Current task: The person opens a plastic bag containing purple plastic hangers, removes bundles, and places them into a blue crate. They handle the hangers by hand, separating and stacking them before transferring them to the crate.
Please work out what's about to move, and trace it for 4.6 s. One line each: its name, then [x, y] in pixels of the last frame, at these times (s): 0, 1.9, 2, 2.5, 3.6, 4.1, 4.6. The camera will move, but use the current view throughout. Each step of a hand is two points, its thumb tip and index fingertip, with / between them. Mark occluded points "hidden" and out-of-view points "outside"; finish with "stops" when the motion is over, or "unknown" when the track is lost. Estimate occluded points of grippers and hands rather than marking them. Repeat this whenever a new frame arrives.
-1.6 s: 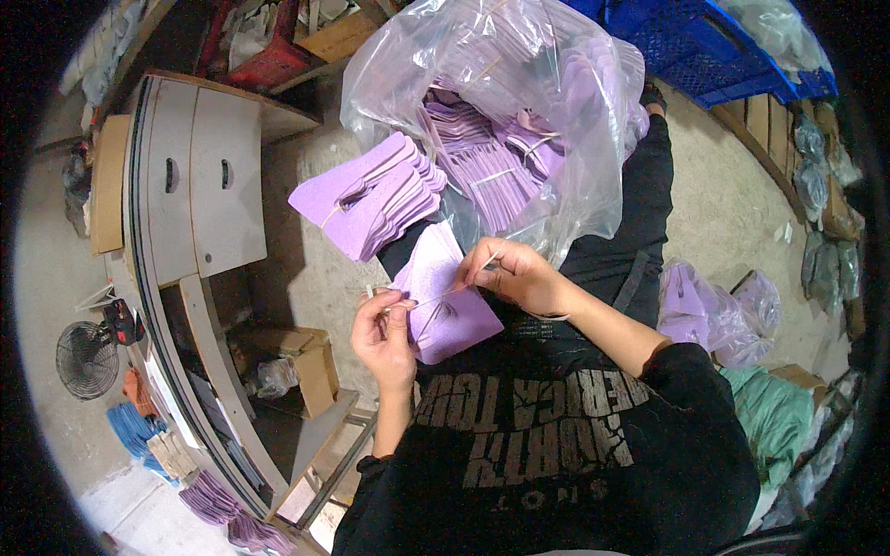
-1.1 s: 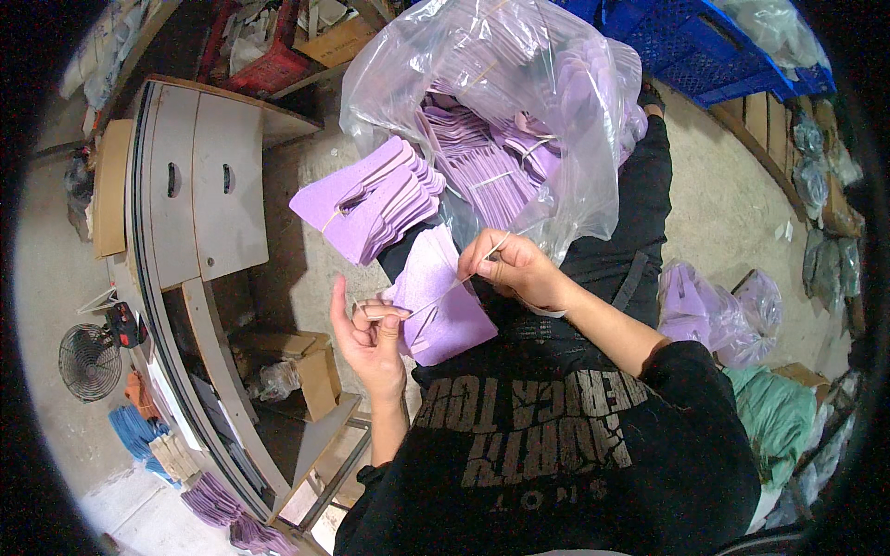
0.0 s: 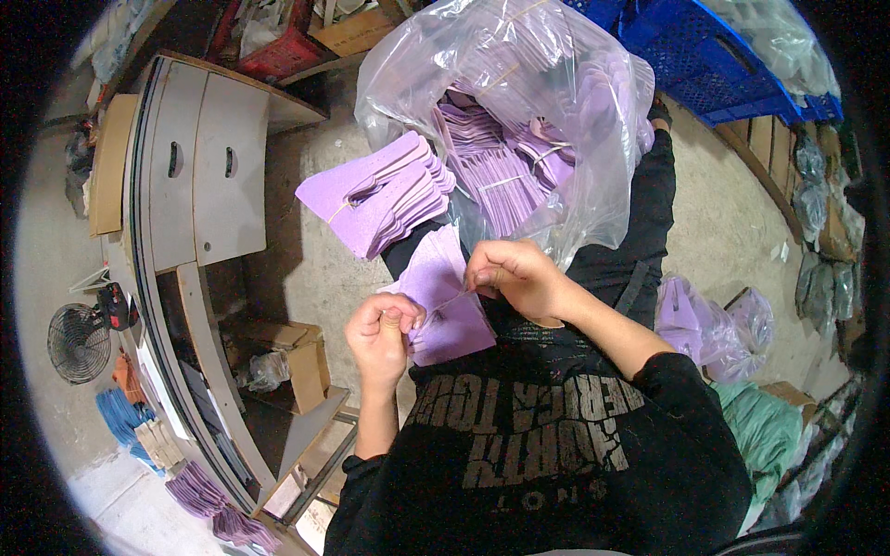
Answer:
left hand: [393, 302]/[410, 310] [398, 302]/[421, 275] [403, 313]/[415, 274] [419, 311]/[420, 266] [443, 299]/[441, 291] stops
right hand: [470, 278]/[476, 285] [450, 308]/[449, 301] [448, 315]/[446, 305] [441, 320]/[440, 310] [471, 296]/[463, 287] [474, 308]/[457, 292] [463, 313]/[455, 298]

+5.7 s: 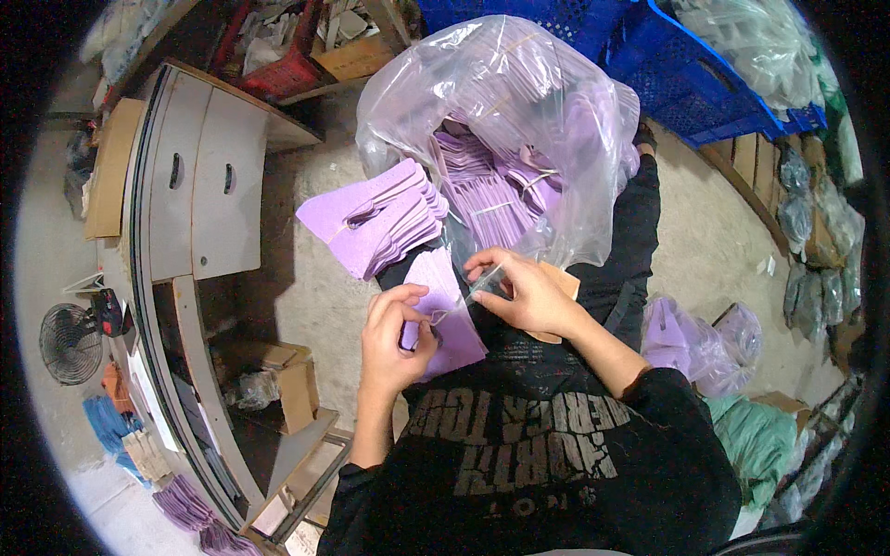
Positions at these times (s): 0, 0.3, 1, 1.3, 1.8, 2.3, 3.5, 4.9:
purple bundle tied with white string: [441, 316] [438, 314] [444, 341] [454, 334] [457, 317] [400, 334] [375, 243] [495, 99]
purple bundle with rubber band: [374, 218] [374, 218] [374, 218] [374, 218] [361, 228] [383, 215] [615, 3] outside
small orange notepad: [559, 289] [559, 289] hidden hidden hidden hidden hidden [655, 205]
left hand: [422, 327]/[418, 318] [419, 313]/[400, 289] [451, 365]/[407, 285] [463, 359]/[411, 292] [459, 341]/[411, 284] [390, 346]/[394, 314] [335, 230]/[365, 198] [463, 102]/[472, 87]
right hand: [477, 296]/[474, 276] [466, 309]/[461, 288] [480, 348]/[459, 298] [469, 205]/[463, 175] [407, 200]/[418, 177] [427, 218]/[432, 191] [597, 64]/[608, 57] [546, 145]/[559, 87]

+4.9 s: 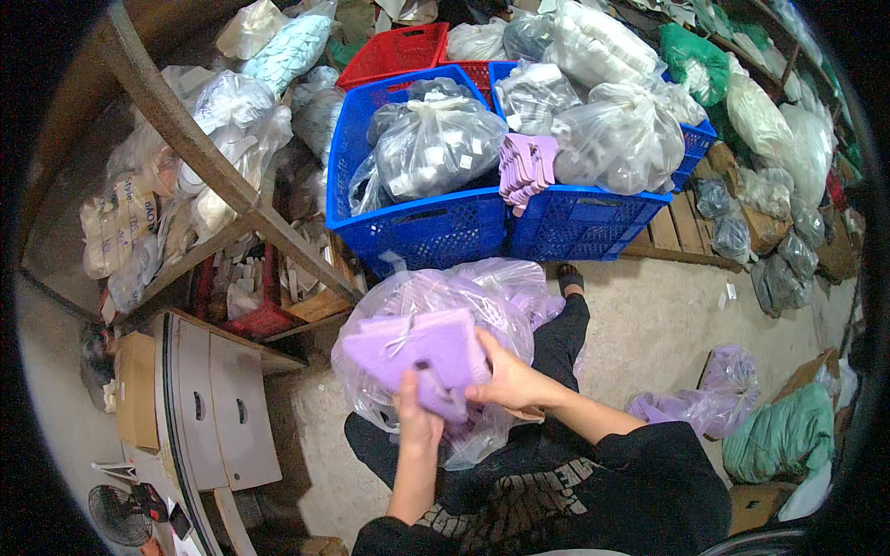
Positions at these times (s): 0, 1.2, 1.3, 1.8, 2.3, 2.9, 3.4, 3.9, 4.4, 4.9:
purple bundle tied with white string: [420, 359] [531, 102] [531, 102] [531, 102] [531, 102] [531, 102] [531, 102] hidden hidden hidden
bundle of purple pieces: hidden hidden hidden hidden [419, 343] [419, 334] [405, 311] [533, 109] [514, 137] [514, 137]
bundle of purple pieces: hidden hidden hidden hidden hidden hidden hidden hidden [405, 355] [424, 350]
large clear plastic bag: [434, 347] [434, 347] [434, 347] [434, 347] [431, 363] [434, 360] [444, 380] [435, 357] [411, 371] [408, 378]
small orange notepad: [526, 411] [567, 214] [565, 248] [463, 421] [374, 383] [365, 403] [378, 415] [427, 413] [327, 416] [318, 456]
left hand: [398, 376]/[404, 349] [379, 428]/[361, 416] [376, 423]/[360, 414] [457, 418]/[446, 388] [372, 402]/[349, 362] [370, 413]/[361, 374] [358, 393]/[339, 371] [447, 419]/[411, 386] [334, 398]/[311, 367] [320, 442]/[308, 363]
right hand: [455, 392]/[459, 331] [548, 158]/[543, 162] [534, 183]/[525, 188] [442, 366]/[441, 378] [456, 333]/[457, 303] [444, 330]/[425, 276] [481, 313]/[458, 278] [553, 132]/[550, 135] [481, 324]/[469, 329] [445, 388]/[433, 325]

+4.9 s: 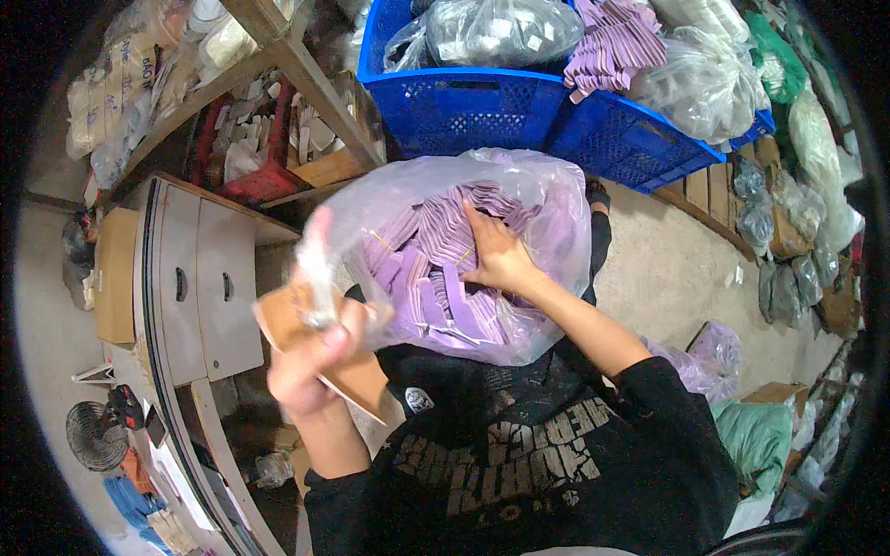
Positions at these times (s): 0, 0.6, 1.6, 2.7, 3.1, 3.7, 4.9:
bundle of purple pieces: [452, 229] [445, 225] [570, 22] hidden hidden hidden hidden
small orange notepad: [327, 354] [319, 309] [323, 338] [342, 377] hidden hidden hidden
left hand: [336, 337]/[324, 222] [314, 285]/[315, 235] [325, 314]/[331, 274] [336, 355]/[324, 264] [447, 388]/[459, 361] [457, 378]/[469, 339] [358, 381]/[346, 371]
right hand: [463, 277]/[467, 203] [455, 269]/[476, 205] [565, 55]/[565, 30] [500, 356]/[516, 305] [494, 349]/[517, 302] [496, 357]/[511, 302] [496, 351]/[516, 293]

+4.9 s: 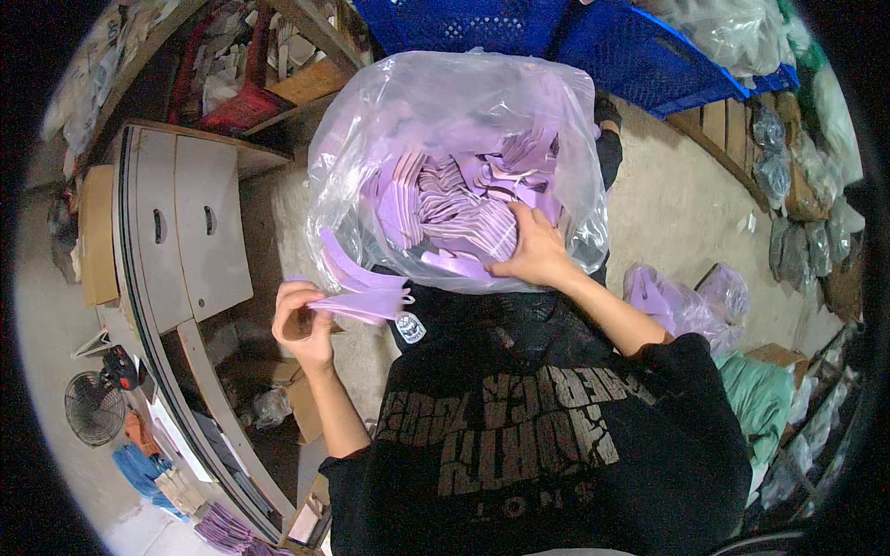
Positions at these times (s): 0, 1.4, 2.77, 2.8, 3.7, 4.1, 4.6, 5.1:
bundle of purple pieces: [480, 229] outside outside stops
purple bundle tied with white string: hidden hidden hidden hidden [465, 184] [586, 97] outside outside
thin purple bundle with white bow: [359, 289] [367, 241] [251, 245] [254, 232] [75, 92] [242, 154] [268, 156] [255, 180]
large clear plastic bag: [456, 174] [456, 174] [441, 161] [441, 161] [461, 149] [459, 154] [479, 141] [463, 153]
small orange notepad: hidden [400, 299] [289, 323] [284, 320] [209, 387] [269, 303] [295, 305] [283, 323]
left hand: [334, 302]/[320, 291] [355, 261]/[365, 250] [222, 275]/[239, 245] [216, 267]/[233, 240] [69, 158]/[94, 59] [186, 195]/[201, 161] [205, 192]/[223, 181] [191, 213]/[210, 197]
right hand: [495, 267]/[517, 203] outside [403, 194]/[367, 179] [399, 194]/[363, 183] [500, 192]/[477, 162] [622, 98]/[610, 69] outside outside

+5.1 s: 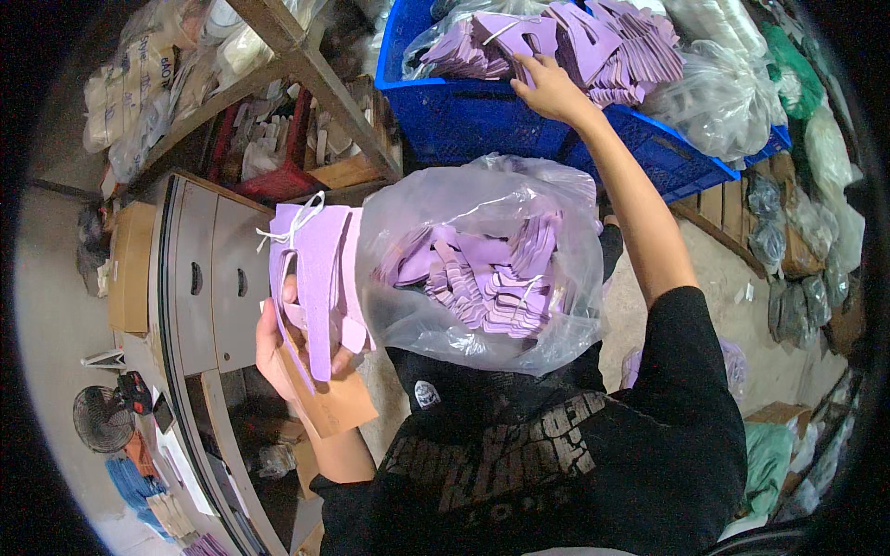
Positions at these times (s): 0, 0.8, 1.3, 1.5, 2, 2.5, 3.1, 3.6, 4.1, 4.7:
purple bundle with rubber band: hidden hidden [409, 288] [500, 291] [625, 23] [620, 33] stops
bundle of purple pieces: [456, 289] [456, 289] [456, 289] [456, 289] [456, 289] [456, 289] [456, 289] [456, 289] [448, 285] [552, 75]
thin purple bundle with white bow: [317, 285] [384, 292] [342, 279] [321, 265] [334, 261] [342, 263] [330, 274] [345, 292] [342, 300] [357, 283]
large clear plastic bag: [480, 271] [524, 276] [503, 269] [485, 269] [488, 264] [489, 264] [484, 263] [484, 270] [487, 266] [485, 263]
small orange notepad: [334, 399] [387, 437] [365, 408] [342, 386] [352, 383] [361, 385] [356, 393] [363, 405] [361, 402] [370, 386]
left hand: [258, 299]/[280, 292] [294, 318]/[348, 314] [284, 304]/[312, 294] [269, 288]/[291, 272] [275, 282]/[299, 273] [282, 283]/[309, 273] [274, 298]/[302, 281] [286, 309]/[317, 290] [290, 313]/[319, 298] [306, 299]/[335, 277]
right hand: [508, 81]/[509, 52] [419, 262]/[396, 249] [442, 306]/[411, 256] [536, 307]/[526, 223] [640, 28]/[651, 26] [617, 54]/[621, 28] [566, 125]/[560, 115] [470, 325]/[437, 287] [454, 309]/[446, 280] [614, 70]/[598, 63]

